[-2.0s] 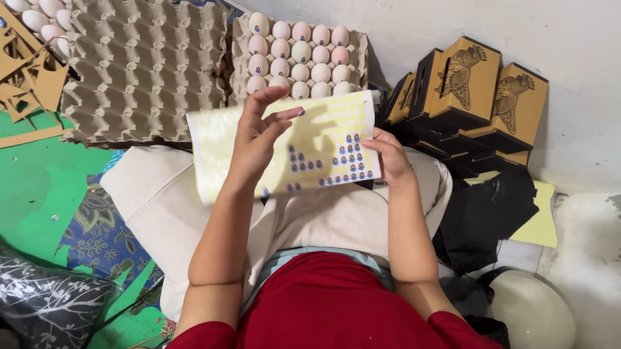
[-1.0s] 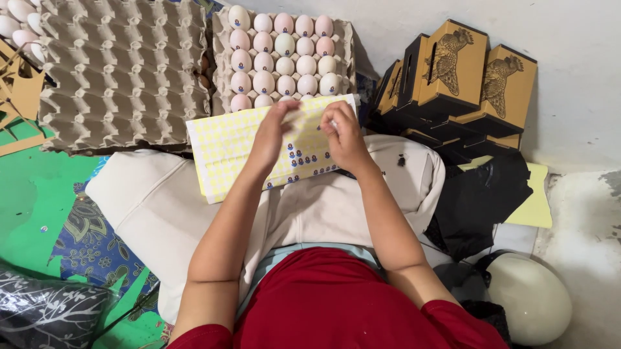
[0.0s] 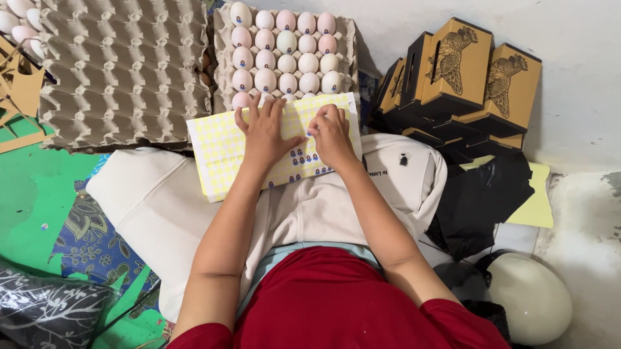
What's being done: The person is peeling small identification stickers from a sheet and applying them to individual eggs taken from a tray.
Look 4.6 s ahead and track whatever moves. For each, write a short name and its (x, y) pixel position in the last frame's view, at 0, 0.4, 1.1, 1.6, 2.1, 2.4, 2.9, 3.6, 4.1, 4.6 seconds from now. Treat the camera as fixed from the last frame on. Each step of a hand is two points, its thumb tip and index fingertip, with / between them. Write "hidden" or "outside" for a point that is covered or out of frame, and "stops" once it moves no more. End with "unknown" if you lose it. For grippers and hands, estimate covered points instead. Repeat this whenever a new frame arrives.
yellow sticker sheet: (275, 146) (273, 145) (280, 150) (283, 187) stops
empty cardboard egg tray: (126, 70) (126, 70) (126, 70) (126, 70) (122, 73) (106, 71) (243, 42) (289, 72) (285, 73) (283, 73)
crumpled white tissue: hidden hidden hidden (352, 117) (250, 124) (258, 109) hidden hidden (364, 102) (379, 90)
small blue sticker: (310, 134) (307, 131) (320, 171) stops
left hand: (301, 142)/(285, 101) (299, 140)/(283, 101) (273, 111)/(270, 111) (241, 116)/(223, 91) (214, 129)/(191, 117) (196, 124)/(176, 109) (231, 153)/(239, 132) (227, 98)/(213, 74) (226, 115)/(215, 81) (189, 106)/(176, 90)
right hand: (312, 129)/(313, 133) (305, 126)/(313, 119) (355, 126)/(359, 130) (336, 122)/(348, 114) (240, 129)/(236, 120) (238, 110)/(236, 101) (380, 29)/(335, 44) (358, 94)/(374, 79) (340, 96)/(359, 76) (375, 81)/(383, 69)

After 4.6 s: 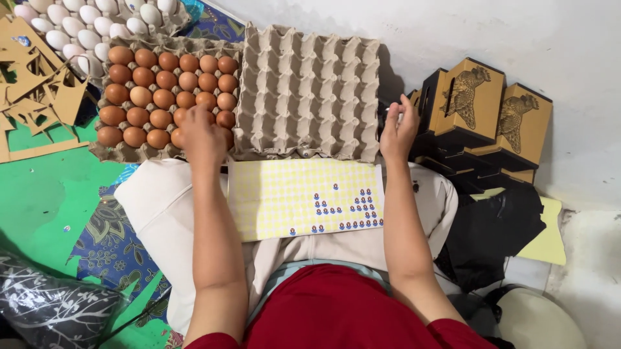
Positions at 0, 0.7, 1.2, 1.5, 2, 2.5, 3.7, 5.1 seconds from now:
yellow sticker sheet: (301, 200) (301, 200) (301, 200) (301, 200) (301, 200) (301, 200) (308, 147) (312, 162)
brown egg: (224, 139) (219, 131) (264, 114) (300, 125) (311, 137) (314, 139) (250, 127) (305, 124)
crumpled white tissue: (397, 114) (338, 121) (341, 117) (323, 122) (316, 112) (315, 109) (331, 102) (338, 119)
left hand: (216, 118)/(206, 103) (224, 137)/(210, 126) (254, 106)/(259, 102) (285, 117)/(302, 108) (297, 126)/(314, 118) (304, 125)/(322, 120) (239, 116)/(250, 104) (290, 118)/(303, 103)
right hand: (394, 105)/(402, 95) (336, 125)/(341, 109) (343, 112)/(348, 106) (328, 124)/(318, 106) (320, 117)/(320, 113) (321, 110)/(318, 111) (312, 110)/(324, 105) (314, 118)/(313, 120)

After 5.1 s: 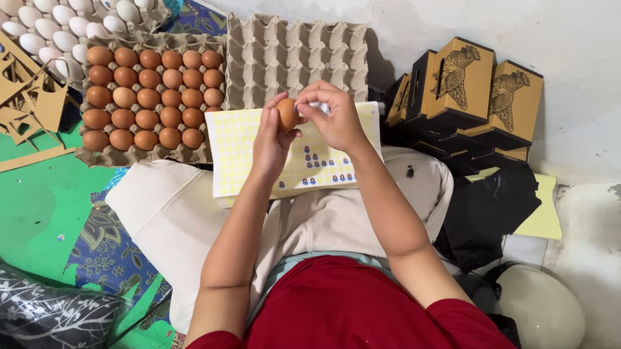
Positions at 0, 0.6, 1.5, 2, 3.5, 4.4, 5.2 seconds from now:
crumpled white tissue: (321, 108) (312, 114) (320, 119) (313, 122) (313, 100) (301, 103) (303, 102)
left hand: (272, 109)/(284, 94) (287, 119)/(284, 99) (290, 124)/(291, 102) (289, 120)/(290, 102) (287, 121)/(285, 99) (289, 122)/(287, 101) (283, 120)/(281, 99)
right hand: (296, 108)/(296, 110) (294, 112)/(292, 113) (298, 109)/(295, 101) (302, 106)/(297, 99) (315, 95)/(313, 97) (296, 102)/(300, 99) (303, 95)/(304, 99)

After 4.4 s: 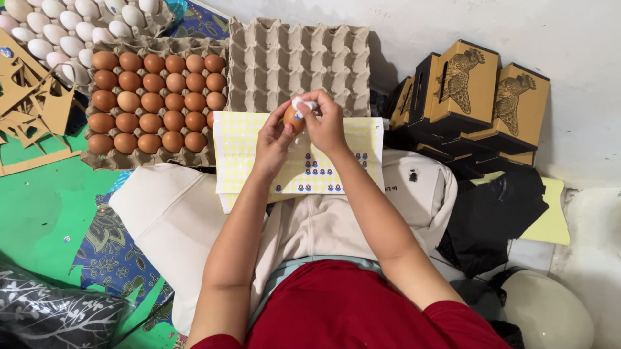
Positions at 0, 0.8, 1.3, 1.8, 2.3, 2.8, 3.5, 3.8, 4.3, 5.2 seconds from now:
crumpled white tissue: (303, 105) (305, 104) (310, 99) (315, 101) (319, 116) (300, 110) (311, 100) (303, 114) (306, 113) (311, 102)
right hand: (298, 104)/(302, 101) (304, 97)/(306, 101) (307, 94)/(307, 92) (314, 95)/(315, 93) (306, 108)/(310, 113) (294, 104)/(294, 104) (307, 95)/(307, 93) (294, 109)/(296, 110) (296, 108)/(295, 107) (305, 99)/(305, 97)

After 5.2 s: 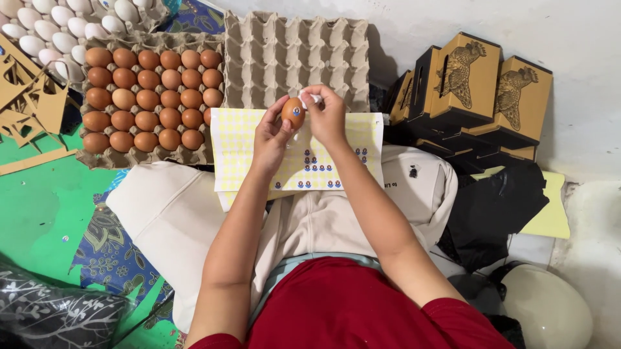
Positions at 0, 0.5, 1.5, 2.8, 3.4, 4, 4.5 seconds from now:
crumpled white tissue: (309, 98) (307, 98) (308, 104) (315, 112) (306, 110) (303, 109) (314, 104)
right hand: (303, 94)/(302, 93) (301, 93)/(301, 91) (300, 99)/(301, 97) (308, 105)/(307, 105) (299, 112)/(297, 104) (298, 113)/(296, 107) (316, 103)/(316, 100)

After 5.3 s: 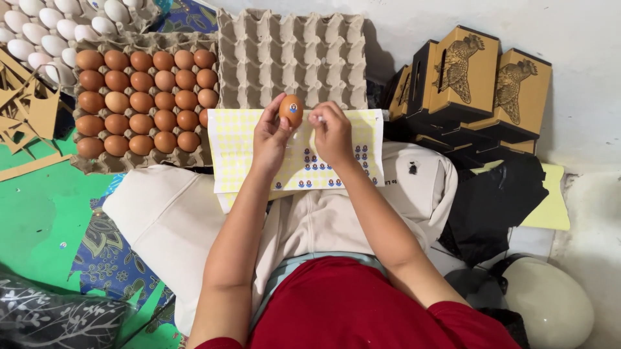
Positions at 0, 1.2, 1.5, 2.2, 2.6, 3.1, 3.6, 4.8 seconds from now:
crumpled white tissue: (317, 118) (304, 108) (319, 110) (328, 101) (315, 108) (319, 106) (319, 109) hidden
right hand: (310, 112)/(309, 121) (300, 108)/(299, 110) (314, 106)/(314, 112) (322, 101)/(324, 96) (290, 103)/(295, 94) (307, 90)/(301, 98) (295, 101)/(298, 101) (291, 101)/(298, 111)

